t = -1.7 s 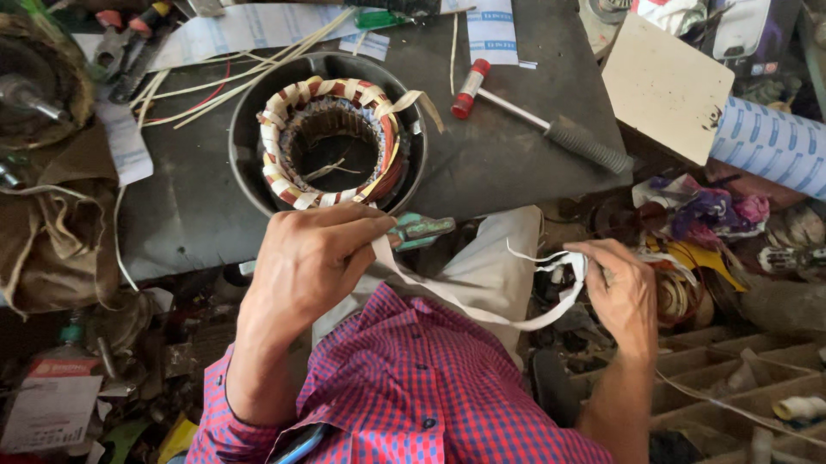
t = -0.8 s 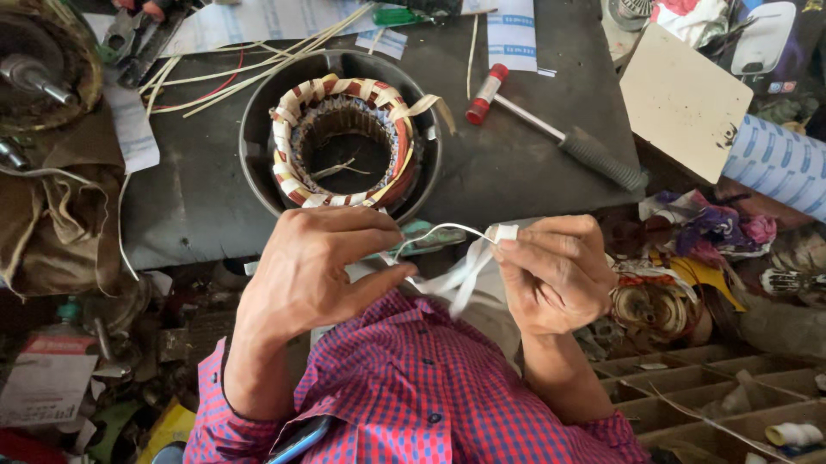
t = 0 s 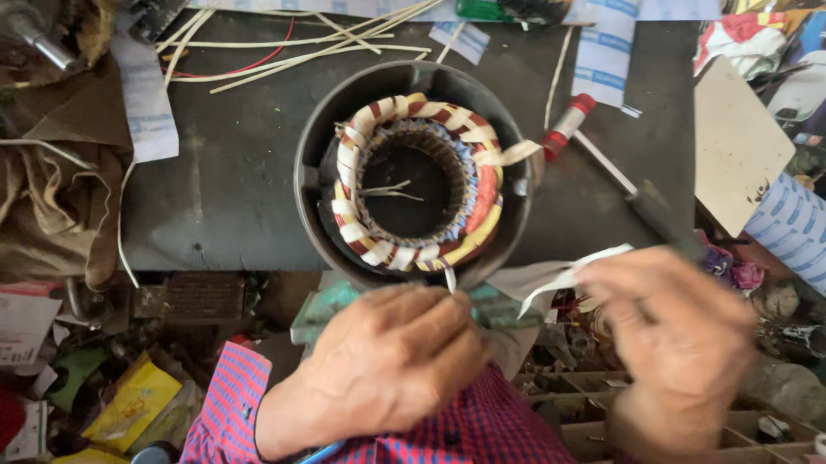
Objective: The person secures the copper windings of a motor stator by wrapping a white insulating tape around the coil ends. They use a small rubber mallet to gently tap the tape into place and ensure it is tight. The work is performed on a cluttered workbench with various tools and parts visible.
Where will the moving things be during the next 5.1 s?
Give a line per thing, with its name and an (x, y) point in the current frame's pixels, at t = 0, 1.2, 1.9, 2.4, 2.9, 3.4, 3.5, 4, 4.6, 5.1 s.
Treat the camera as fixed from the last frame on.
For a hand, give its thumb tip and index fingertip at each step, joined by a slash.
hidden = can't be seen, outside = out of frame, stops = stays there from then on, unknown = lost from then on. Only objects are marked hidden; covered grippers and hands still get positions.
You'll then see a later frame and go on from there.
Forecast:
white insulating tape: (568, 275) (541, 172) (446, 294) (493, 283) (543, 270) (541, 289) (545, 281) (540, 284) (500, 285) (466, 285)
right hand: (586, 279)/(582, 262) (524, 280)/(498, 242) (464, 246)/(476, 237) (461, 227)/(445, 219) (452, 216)/(445, 225) (471, 239)/(476, 236) (463, 232)/(473, 228) (481, 241)/(489, 236) (478, 236)/(472, 227) (474, 236)/(468, 229)

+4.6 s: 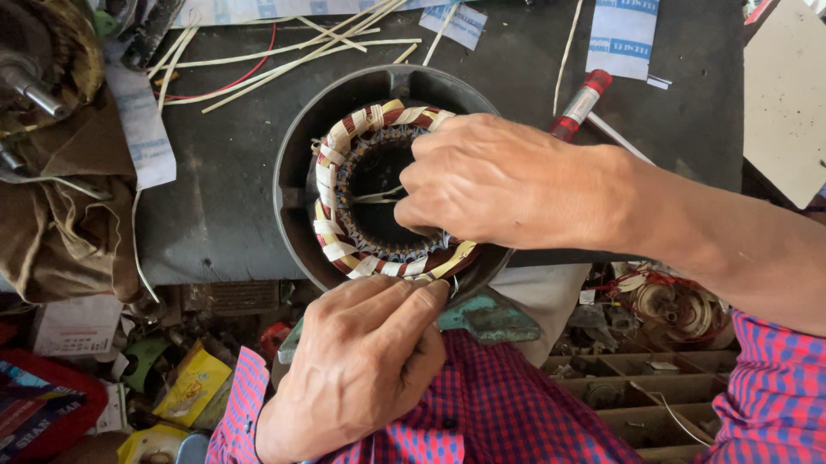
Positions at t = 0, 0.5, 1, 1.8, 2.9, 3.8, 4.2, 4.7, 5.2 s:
white insulating tape: (462, 276) (425, 279) (421, 275) (491, 276) (485, 305) (488, 291) (474, 288) (574, 291) (532, 234)
left hand: (430, 328)/(441, 293) (427, 315)/(433, 287) (420, 314)/(420, 305) (399, 318)/(427, 307) (458, 283)/(481, 253) (470, 326)/(551, 272) (464, 305)/(541, 251) (474, 278)/(530, 232) (442, 216)/(464, 149)
right hand: (440, 226)/(434, 216) (438, 226)/(431, 219) (459, 265)/(437, 255) (459, 356)/(476, 323) (507, 329)/(509, 296) (468, 305)/(480, 289) (448, 298)/(445, 286) (651, 294)/(648, 282) (517, 268)/(522, 198)

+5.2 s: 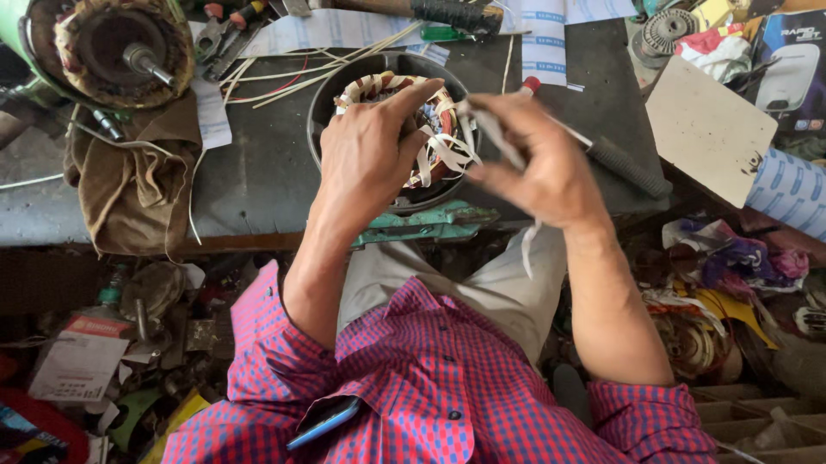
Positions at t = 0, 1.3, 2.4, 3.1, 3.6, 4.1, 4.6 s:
white insulating tape: (484, 139) (419, 135) (435, 140) (441, 168) (575, 233) (532, 235) (539, 122)
left hand: (423, 132)/(435, 79) (418, 199)/(414, 180) (428, 219)/(422, 197) (421, 225)/(420, 202) (419, 224)/(418, 204) (423, 216)/(416, 204) (435, 180)/(439, 109)
right hand: (476, 169)/(474, 109) (419, 143)/(426, 119) (428, 150)/(440, 128) (502, 225)/(495, 227) (557, 241)/(548, 206) (626, 308)/(596, 308) (610, 125)/(579, 121)

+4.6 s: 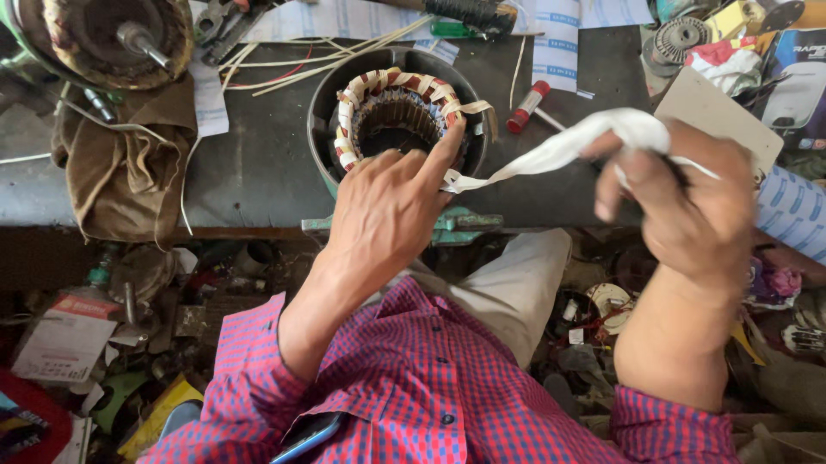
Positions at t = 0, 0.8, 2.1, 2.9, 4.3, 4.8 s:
white insulating tape: (561, 148) (494, 110) (455, 135) (453, 140) (447, 181) (449, 203)
left hand: (446, 197)/(454, 126) (434, 164)/(478, 83) (450, 159)/(470, 74) (442, 162)/(465, 70) (433, 145)/(451, 63) (438, 145)/(449, 62)
right hand: (639, 159)/(603, 149) (506, 86)/(509, 67) (462, 159)/(460, 134) (453, 205)/(469, 121) (474, 205)/(470, 191) (478, 220)/(477, 203)

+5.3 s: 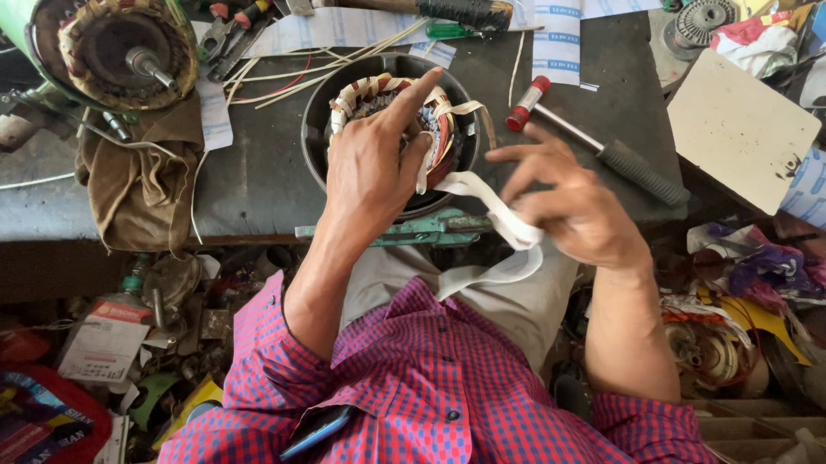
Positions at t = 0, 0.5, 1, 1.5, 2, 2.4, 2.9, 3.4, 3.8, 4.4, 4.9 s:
white insulating tape: (503, 222) (504, 223) (420, 166) (415, 177) (413, 183) (415, 187) (414, 190) (439, 203) (450, 203) (459, 205) (458, 206)
left hand: (424, 140)/(433, 64) (414, 134)/(419, 71) (416, 131)/(418, 66) (422, 244)/(421, 218) (421, 253)/(415, 239) (424, 254)/(415, 242) (429, 252)/(415, 243) (427, 251)/(411, 244) (438, 257)/(414, 244) stops
right hand: (504, 227)/(510, 232) (556, 172)/(560, 162) (427, 190)/(438, 168) (424, 182)/(427, 165) (413, 181)/(417, 166) (420, 178)/(419, 163) (419, 185)/(413, 171) (470, 222)/(477, 206) (473, 213)/(472, 217) (489, 221)/(473, 229) (477, 223)/(462, 233)

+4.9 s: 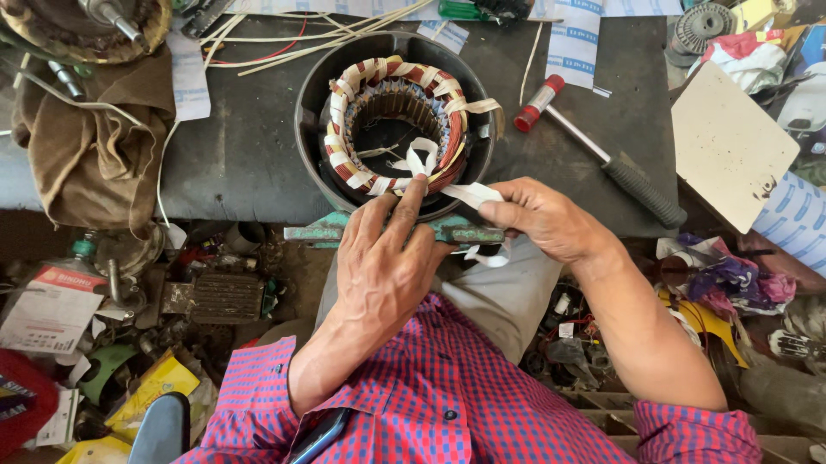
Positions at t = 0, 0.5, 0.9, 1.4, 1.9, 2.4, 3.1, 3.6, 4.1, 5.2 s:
white insulating tape: (472, 196) (557, 274) (481, 218) (465, 214) (466, 215) (441, 202) (425, 205) (427, 216) (436, 223) (417, 220)
motor stator in green housing: (395, 126) (395, 126) (401, 122) (398, 121) (398, 117) (384, 110) (370, 95) (379, 101) (381, 101) (380, 124)
left hand: (445, 249)/(421, 237) (449, 257)/(427, 239) (457, 257)/(429, 243) (455, 248)/(427, 232) (438, 258)/(407, 237) (414, 236)/(399, 234) (385, 228)/(377, 241) (383, 231)/(368, 242) (386, 232)/(373, 239) (414, 243)/(434, 174)
right hand: (488, 214)/(469, 221) (609, 324)/(591, 312) (544, 239)/(546, 213) (486, 237)/(487, 226) (479, 245)/(478, 224) (473, 237)/(472, 222) (443, 249)/(453, 244) (446, 263)/(456, 264) (455, 262)/(462, 249) (451, 237)/(448, 227)

